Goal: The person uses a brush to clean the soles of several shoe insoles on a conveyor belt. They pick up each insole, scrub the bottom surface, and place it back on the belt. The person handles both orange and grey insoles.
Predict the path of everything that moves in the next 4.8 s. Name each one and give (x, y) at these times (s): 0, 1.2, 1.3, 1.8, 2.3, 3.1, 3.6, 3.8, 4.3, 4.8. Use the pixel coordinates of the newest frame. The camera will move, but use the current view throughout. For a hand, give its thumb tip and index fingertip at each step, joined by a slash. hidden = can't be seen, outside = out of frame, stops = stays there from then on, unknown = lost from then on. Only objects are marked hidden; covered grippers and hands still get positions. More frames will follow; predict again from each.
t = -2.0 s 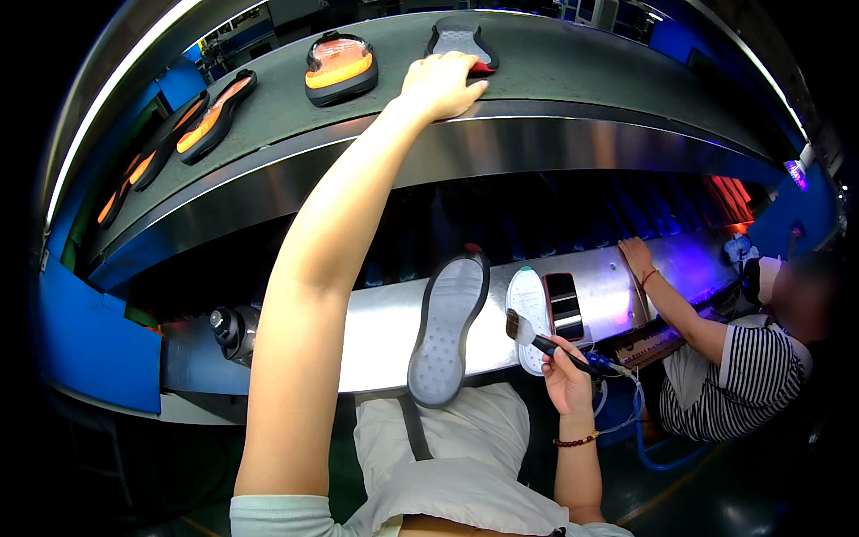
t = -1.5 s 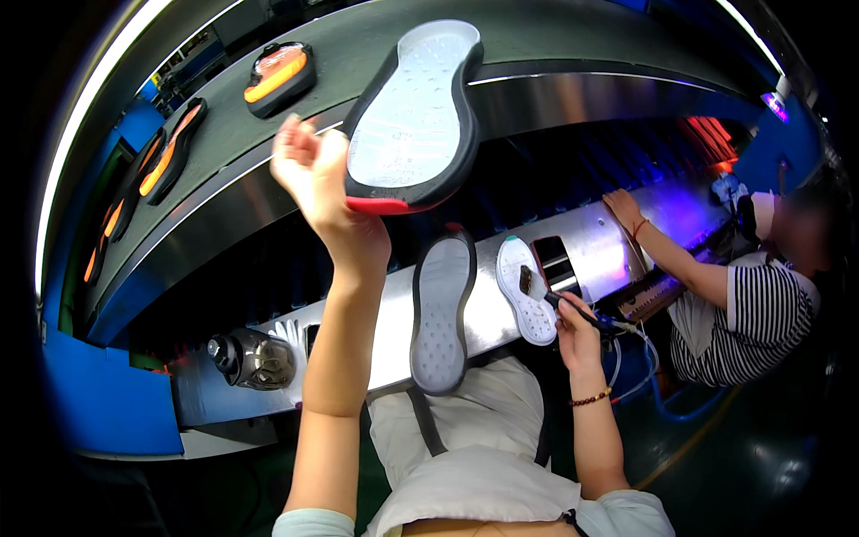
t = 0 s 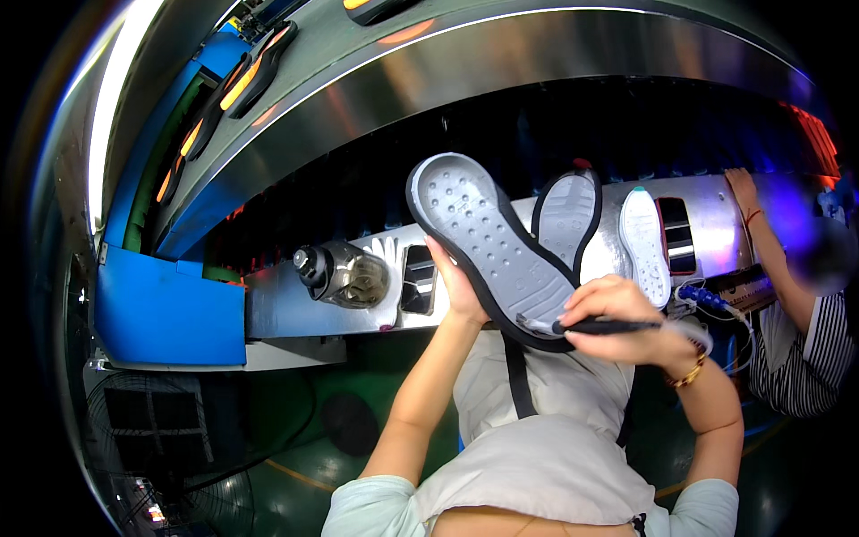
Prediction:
grey shoe sole with black rim and red tip: (494, 251) (475, 217) (473, 213) (513, 191) (512, 184) (551, 190) (564, 295) (555, 300) (506, 290) (551, 272)
black-handled brush with tube: (588, 326) (608, 307) (609, 337) (587, 316) (597, 313) (601, 321) (639, 332) (633, 318) (649, 345) (604, 219)
right hand: (577, 339)/(572, 327) (605, 326)/(598, 305) (605, 352)/(595, 337) (590, 333)/(587, 309) (604, 332)/(603, 307) (605, 349)/(598, 322) (616, 346)/(602, 335) (618, 337)/(606, 326) (646, 369)/(641, 345) (595, 222)/(590, 207)

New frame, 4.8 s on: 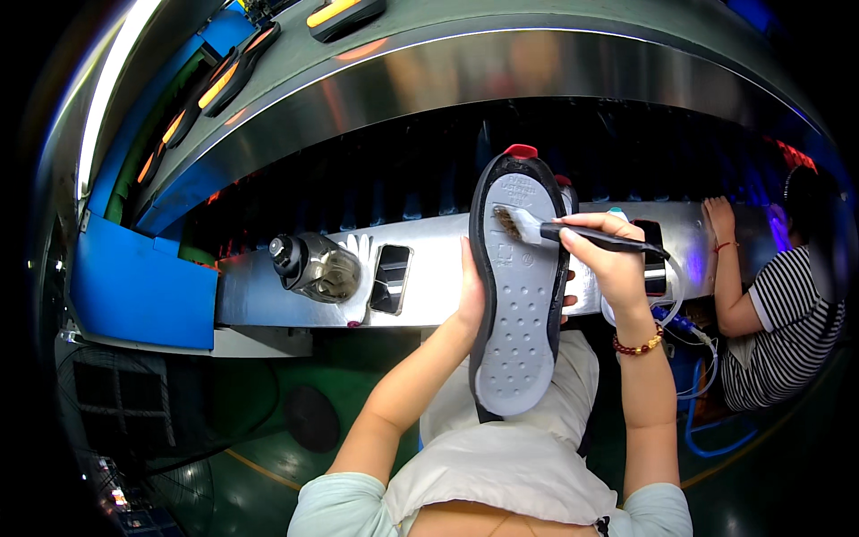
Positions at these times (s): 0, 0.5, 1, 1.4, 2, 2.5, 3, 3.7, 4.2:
grey shoe sole with black rim and red tip: (518, 282) (493, 270) (500, 260) (479, 234) (425, 235) (449, 209) (542, 246) (524, 315) (510, 302)
black-handled brush with tube: (574, 235) (568, 280) (563, 291) (567, 320) (567, 352) (575, 314) (566, 345) (578, 352) (609, 317)
left hand: (461, 237)/(554, 246) (418, 238)/(523, 228) (419, 236)/(477, 210) (394, 232)/(476, 179) (341, 236)/(436, 162) (361, 198)/(454, 157) (465, 257)/(514, 257) (511, 290)/(522, 304) (437, 288)/(467, 291)
right hand: (566, 237)/(562, 222) (561, 291)/(557, 271) (545, 304)/(541, 284) (551, 339)/(543, 321) (558, 368)/(551, 354) (581, 326)/(576, 309) (562, 367)/(556, 347) (575, 369)/(563, 360) (610, 331)/(604, 318)

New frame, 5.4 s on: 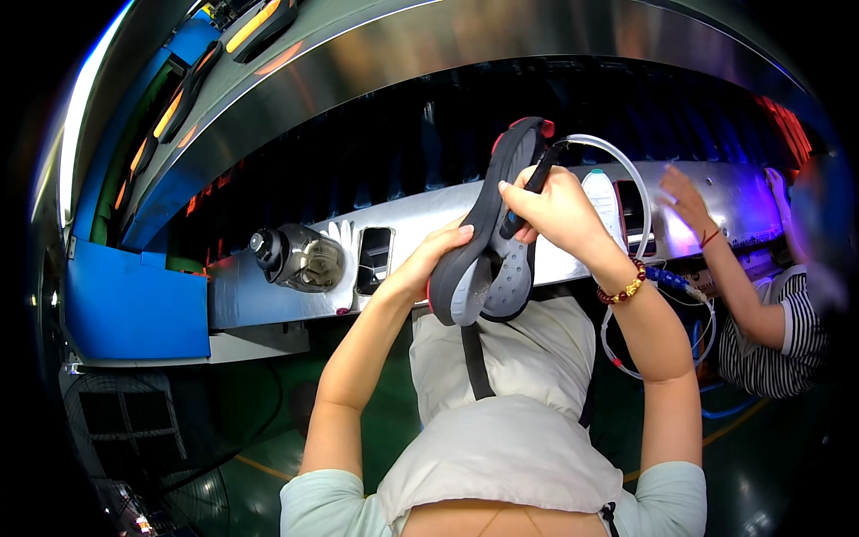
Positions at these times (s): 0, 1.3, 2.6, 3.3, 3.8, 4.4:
grey shoe sole with black rim and red tip: (486, 222) (466, 219) outside hidden hidden hidden
grey shoe sole with black rim and red tip: (510, 275) (510, 275) (506, 233) (446, 290) (495, 255) (498, 246)
black-handled brush with tube: (529, 195) (542, 250) (625, 254) (574, 255) (531, 183) (501, 233)
left hand: (469, 228)/(492, 223) (420, 245)/(448, 235) (479, 287)/(479, 278) (413, 263)/(467, 260) (429, 245)/(486, 229) (440, 240)/(495, 226)
right hand: (505, 187)/(518, 212) (537, 248)/(522, 240) (617, 243)/(621, 220) (584, 266)/(573, 239) (530, 182)/(525, 170) (491, 238)/(489, 219)

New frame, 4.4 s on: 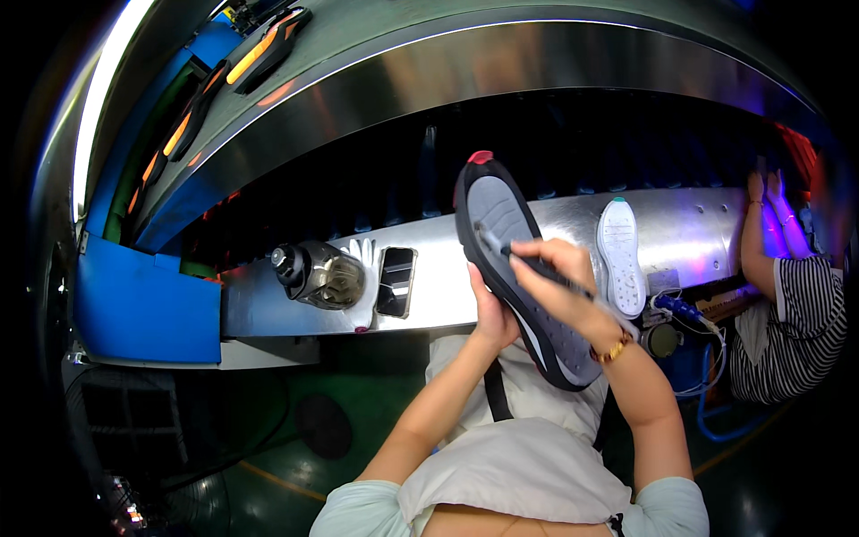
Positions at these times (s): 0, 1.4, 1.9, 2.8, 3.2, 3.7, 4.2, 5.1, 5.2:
grey shoe sole with black rim and red tip: (523, 273) (455, 209) (447, 210) (554, 210) (566, 282) (540, 290) (514, 285) (481, 256) (498, 257)
black-handled brush with tube: (530, 262) (578, 294) (606, 323) (583, 321) (604, 338) (634, 317) (622, 333) (590, 337) (584, 256)
left hand: (467, 265)/(520, 252) (376, 232)/(447, 176) (350, 215)/(429, 149) (452, 242)/(504, 229) (526, 262)/(540, 273) (480, 272)/(505, 276) (396, 247)/(437, 242) (396, 222)/(458, 191) (413, 223)/(468, 187)
right hand: (520, 267)/(519, 247) (569, 324)/(560, 302) (603, 349)/(596, 325) (585, 341)/(576, 323) (599, 361)/(586, 351) (619, 333)/(603, 326) (616, 349)/(605, 341) (574, 344)/(564, 332) (576, 263)/(571, 243)

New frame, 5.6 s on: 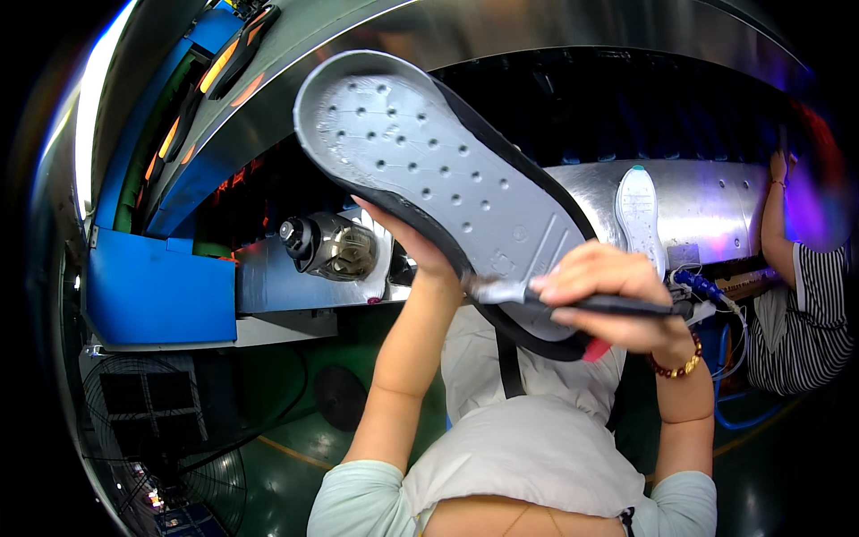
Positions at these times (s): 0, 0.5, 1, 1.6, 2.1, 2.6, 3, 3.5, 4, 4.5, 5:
grey shoe sole with black rim and red tip: (454, 204) (435, 183) (469, 147) (491, 124) (503, 128) (544, 138) (595, 228) (579, 259) (552, 245) (541, 243) (534, 232)
black-handled brush with tube: (570, 298) (625, 296) (623, 283) (585, 318) (590, 301) (587, 297) (616, 336) (631, 313) (658, 273) (672, 276) (670, 257)
left hand: (354, 203)/(417, 141) (321, 187)/(379, 122) (329, 139)/(388, 79) (392, 208)/(446, 159) (395, 187)/(439, 155) (429, 167)/(471, 143) (522, 200)/(563, 201) (506, 233)/(540, 239) (456, 233)/(497, 226) (435, 245)/(475, 247) (439, 242)/(474, 239)
right hand: (560, 316)/(548, 299) (621, 322)/(613, 294) (630, 298)/(620, 271) (582, 338)/(578, 314) (582, 320)/(571, 299) (577, 318)/(568, 300) (604, 350)/(590, 345) (626, 323)/(614, 318) (650, 289)/(642, 277) (669, 280)/(657, 270) (649, 274)/(636, 256)

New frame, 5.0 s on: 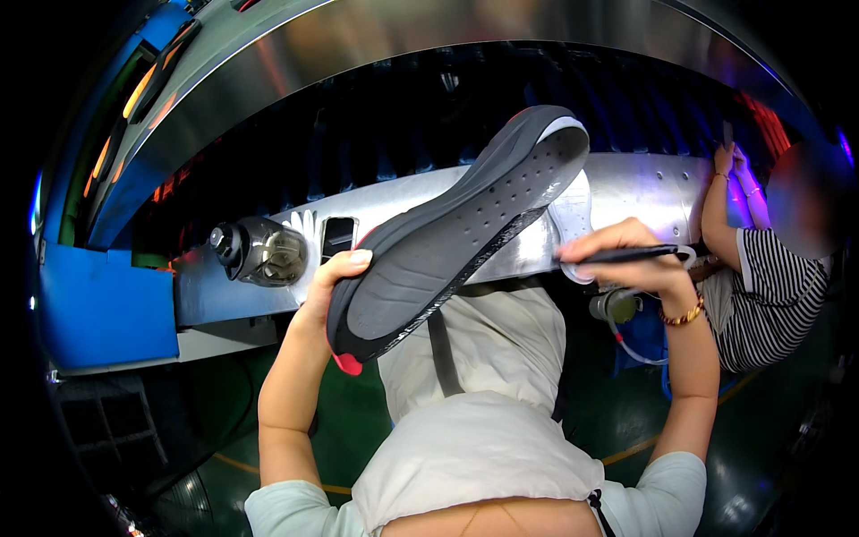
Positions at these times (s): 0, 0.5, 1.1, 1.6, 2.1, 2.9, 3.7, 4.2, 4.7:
grey shoe sole with black rim and red tip: (459, 235) (480, 196) (459, 217) (451, 203) (448, 214) (457, 214) (453, 231) outside outside
black-handled brush with tube: (604, 256) (480, 221) (540, 164) (473, 234) (531, 242) (481, 304) (503, 302) (602, 231) (586, 226)
left hand: (360, 252)/(398, 244) (434, 226)/(456, 223) (419, 232)/(451, 233) (422, 230)/(452, 225) (384, 235)/(426, 226) (394, 225)/(436, 218) (400, 240)/(437, 240) outside (375, 258)/(341, 234)
right hand: (582, 273)/(568, 256) (454, 213)/(464, 236) (527, 158)/(527, 154) (463, 246)/(470, 207) (568, 240)/(538, 231) (491, 315)/(480, 300) (510, 304)/(498, 295) (628, 247)/(615, 230) (603, 237)/(595, 230)

